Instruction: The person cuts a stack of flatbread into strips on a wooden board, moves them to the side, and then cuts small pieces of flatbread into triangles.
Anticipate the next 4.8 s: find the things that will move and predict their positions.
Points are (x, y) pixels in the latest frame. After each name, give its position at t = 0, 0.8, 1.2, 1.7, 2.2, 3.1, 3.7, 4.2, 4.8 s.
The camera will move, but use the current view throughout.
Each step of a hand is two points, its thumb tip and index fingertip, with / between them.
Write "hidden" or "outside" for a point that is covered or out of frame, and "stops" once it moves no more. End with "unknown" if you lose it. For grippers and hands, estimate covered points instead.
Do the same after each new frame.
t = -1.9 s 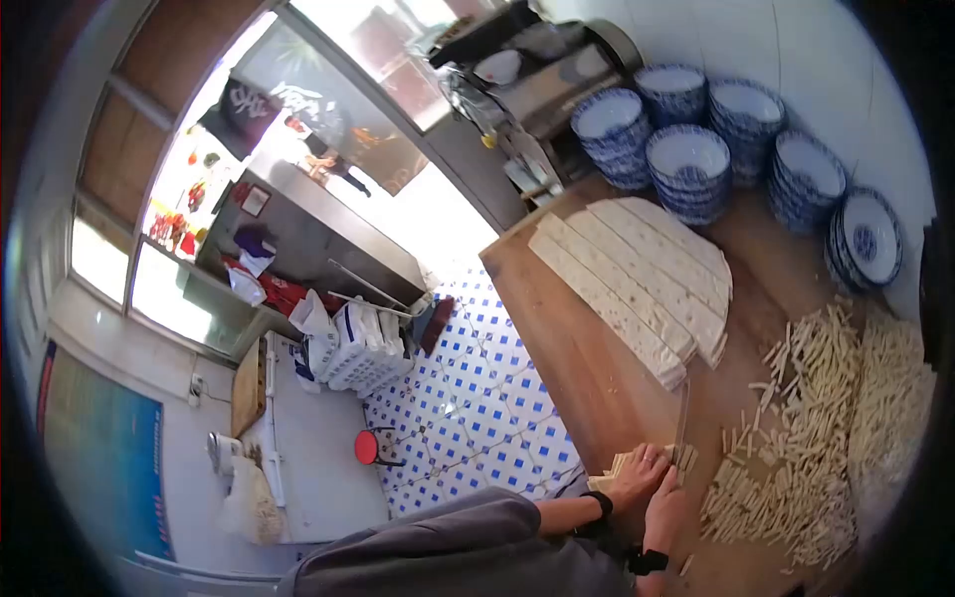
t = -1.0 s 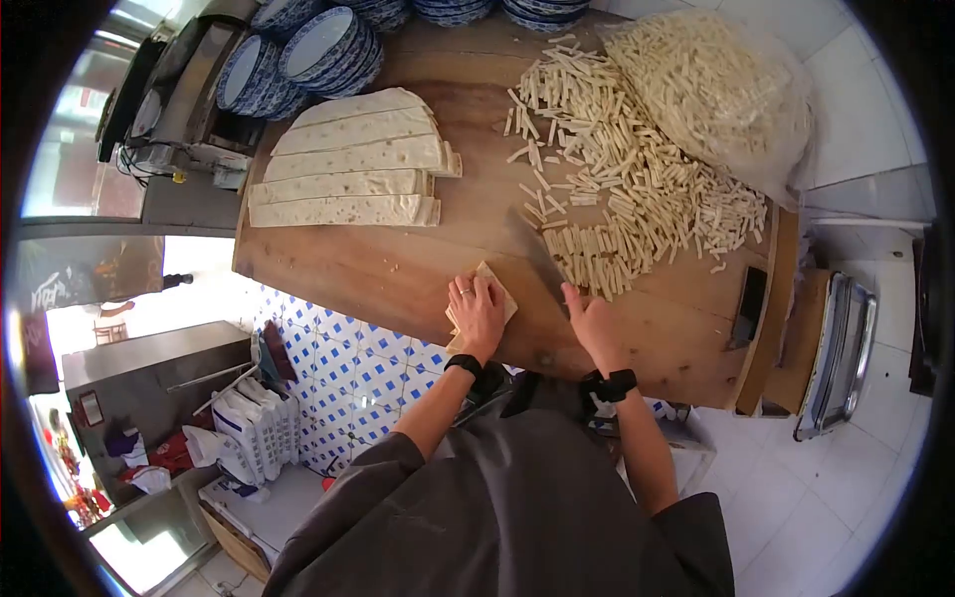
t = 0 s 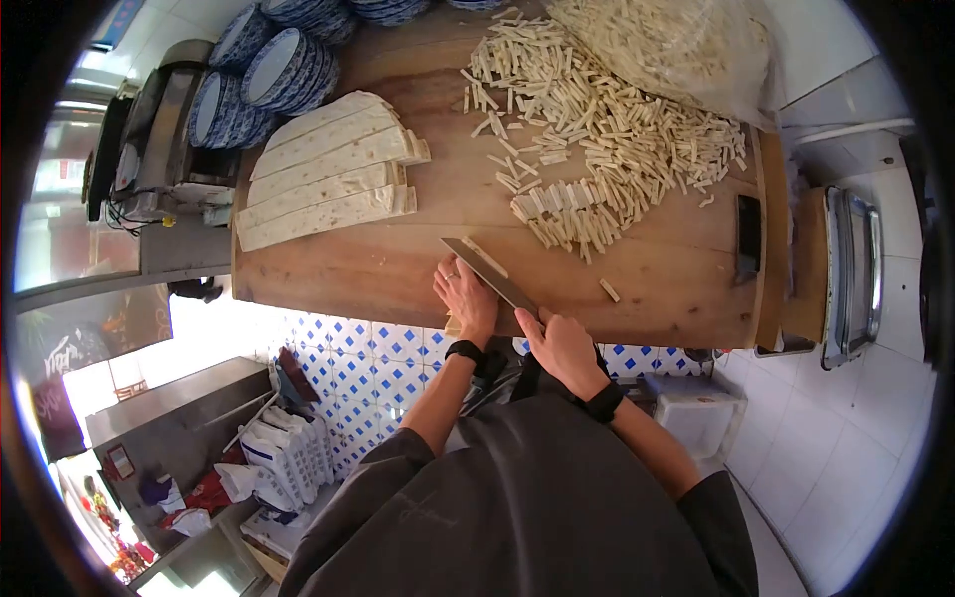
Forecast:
steel kitchen cleaver: (494, 279) (486, 271) (483, 265) (469, 247) (468, 243) (443, 231) (451, 238) (527, 248) (533, 254)
small stack of flatbread: (473, 287) (472, 285) (465, 282) (462, 278) (457, 282) (456, 300) (458, 291) (479, 283) (482, 281)
left hand: (485, 273)/(465, 254) (479, 270)/(473, 262) (480, 273)/(470, 263) (484, 276)/(473, 263) (483, 277)/(472, 262) (470, 276)/(459, 274) (476, 269)/(470, 268) stops
right hand: (521, 314)/(544, 329) (520, 304)/(551, 334) (498, 286)/(536, 321) (481, 272)/(514, 304) (476, 269)/(502, 287) (467, 245)/(499, 278) (470, 263)/(512, 281) (558, 275)/(584, 304) (557, 283)/(580, 305)

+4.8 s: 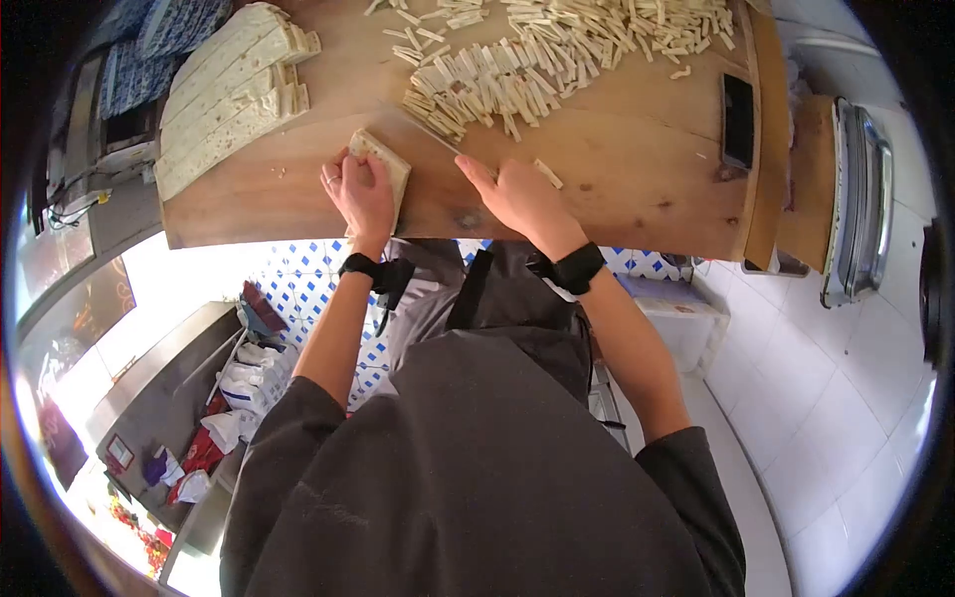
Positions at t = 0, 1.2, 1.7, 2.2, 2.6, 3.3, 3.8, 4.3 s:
steel kitchen cleaver: (430, 133) (375, 168) (375, 174) (376, 171) (362, 157) (356, 151) (341, 139) (332, 123)
left hand: (373, 156)/(364, 158) (380, 167)/(357, 160) (381, 168)/(355, 152) (372, 176)/(362, 162) (376, 177)/(366, 162) (382, 178)/(370, 167) (378, 180)/(368, 183) (376, 165)/(366, 169)
right hand: (461, 165)/(505, 193) (406, 210)/(449, 222) (405, 217)/(450, 240) (402, 213)/(453, 238) (382, 193)/(430, 223) (367, 178)/(406, 196) (353, 169)/(394, 178) (352, 149)/(398, 173)

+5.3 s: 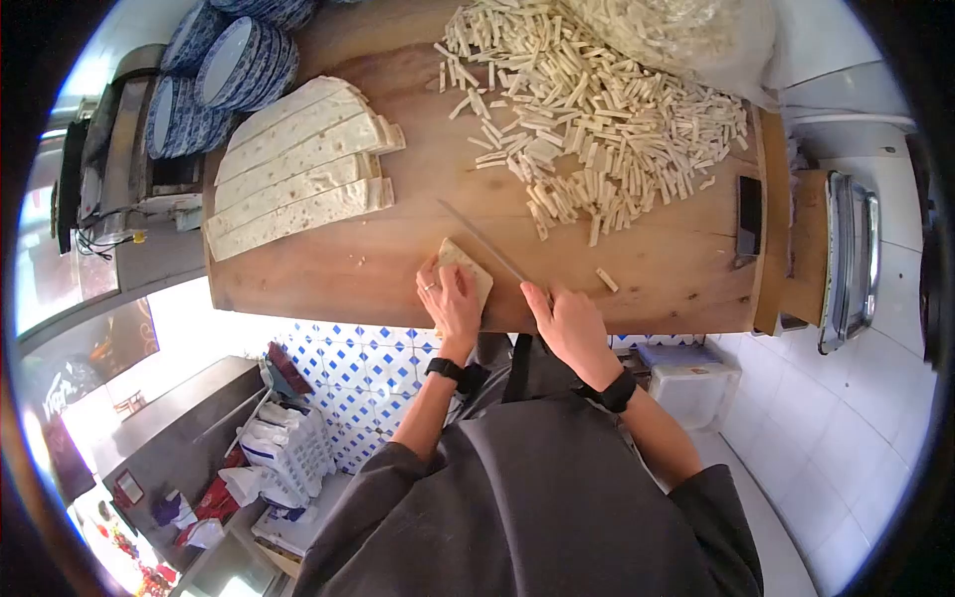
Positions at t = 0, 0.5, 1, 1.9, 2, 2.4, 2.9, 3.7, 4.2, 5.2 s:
steel kitchen cleaver: (489, 248) (468, 279) (468, 280) (445, 252) (444, 251) (435, 253) (436, 235) (516, 241) (531, 235) (562, 251)
small stack of flatbread: (463, 279) (461, 283) (461, 285) (460, 279) (457, 281) (456, 281) (454, 271) (460, 283) (462, 281) (482, 242)
left hand: (464, 270)/(456, 269) (464, 277)/(451, 260) (470, 278)/(454, 260) (464, 287)/(456, 275) (465, 287)/(456, 273) (474, 286)/(459, 270) (466, 278)/(457, 276) (460, 271)/(454, 273) (488, 302)/(455, 266) (506, 260)/(474, 223)
right hand: (526, 289)/(552, 304) (504, 320)/(534, 332) (498, 321)/(527, 339) (467, 285)/(499, 307) (467, 284)/(498, 307) (457, 284)/(488, 295) (461, 260)/(492, 276) (537, 273)/(563, 293) (562, 277)/(579, 292) (591, 298)/(605, 300)

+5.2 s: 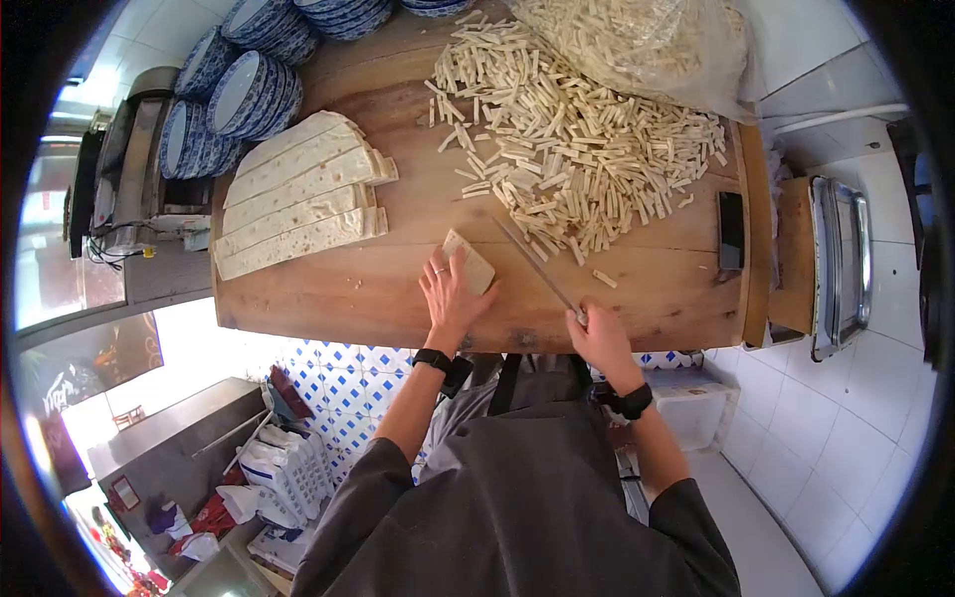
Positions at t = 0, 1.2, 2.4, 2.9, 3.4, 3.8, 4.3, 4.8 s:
steel kitchen cleaver: (540, 272) (480, 274) (452, 241) (440, 241) (445, 236) (478, 267) (509, 262) (518, 264)
left hand: (490, 282)/(459, 248) (470, 269)/(462, 255) (472, 280)/(465, 271) (472, 277)/(462, 273) (466, 269)/(460, 262) (465, 268)/(460, 259) (464, 267)/(458, 262) (473, 274)/(468, 269)
right hand: (569, 315)/(583, 317) (506, 315)/(530, 326) (467, 266)/(502, 300) (457, 271)/(492, 286) (462, 265)/(493, 284) (497, 291)/(523, 308) (537, 299)/(561, 314) (539, 316)/(554, 312)

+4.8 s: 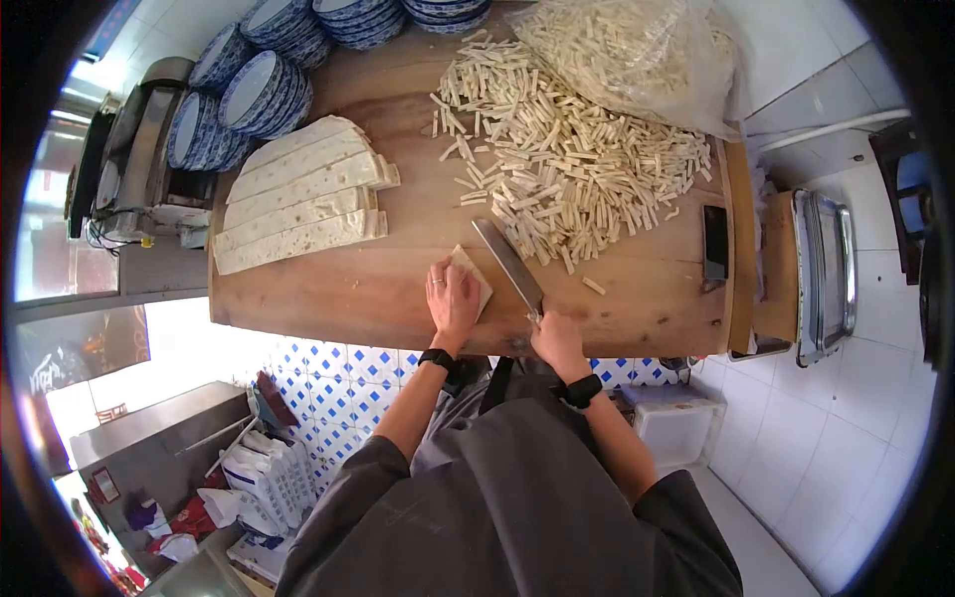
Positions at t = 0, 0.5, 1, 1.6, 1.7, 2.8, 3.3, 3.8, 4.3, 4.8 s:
steel kitchen cleaver: (512, 269) (480, 273) (469, 280) (469, 278) (470, 279) (460, 258) (453, 254) (447, 259) (447, 244) (506, 275)
right hand: (531, 319)/(545, 316) (510, 314)/(518, 324) (496, 322)/(512, 325) (494, 320)/(509, 334) (493, 319)/(509, 333) (472, 286)/(502, 320) (464, 278)/(497, 303) (460, 283)/(493, 298) (461, 275)/(490, 295) (530, 308)/(554, 338)

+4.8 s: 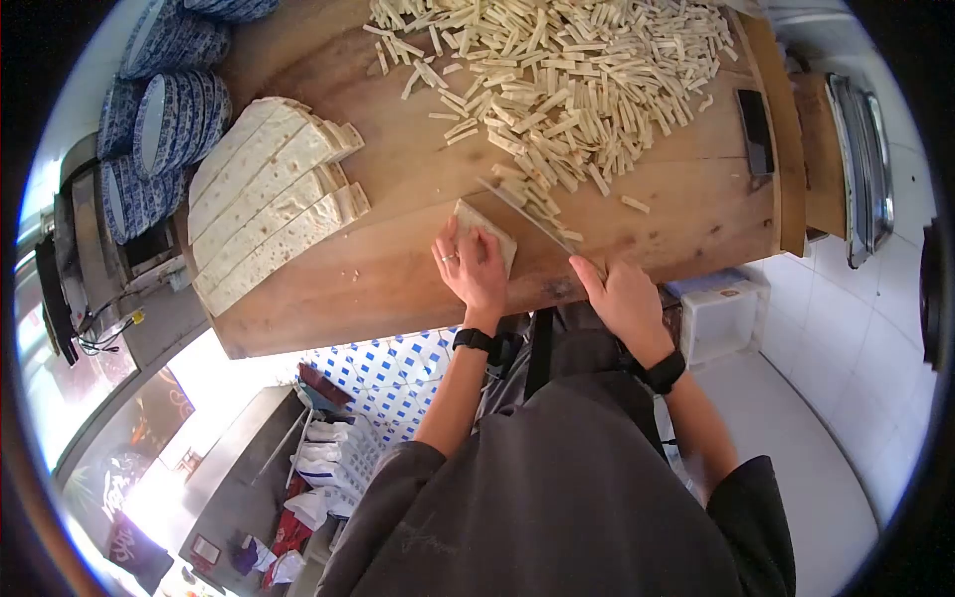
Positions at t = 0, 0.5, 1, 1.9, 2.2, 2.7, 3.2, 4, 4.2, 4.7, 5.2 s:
steel kitchen cleaver: (531, 222) (497, 260) (496, 257) (482, 235) (472, 224) (457, 216) (447, 216) (443, 200) (500, 238) (495, 194) (484, 248)
left hand: (481, 232)/(477, 233) (486, 246)/(469, 236) (485, 243)/(467, 236) (479, 239)/(472, 240) (484, 241)/(474, 239) (493, 246)/(475, 240) (494, 254)/(476, 252) (476, 235)/(467, 237) stops
right hand: (573, 263)/(605, 286) (534, 309)/(572, 318) (530, 305)/(566, 318) (518, 281)/(561, 305) (497, 263)/(544, 287) (485, 249)/(528, 262) (471, 252)/(518, 259) (476, 239)/(514, 258) (538, 274)/(575, 294) (518, 233)/(547, 251) (525, 299)/(555, 305)

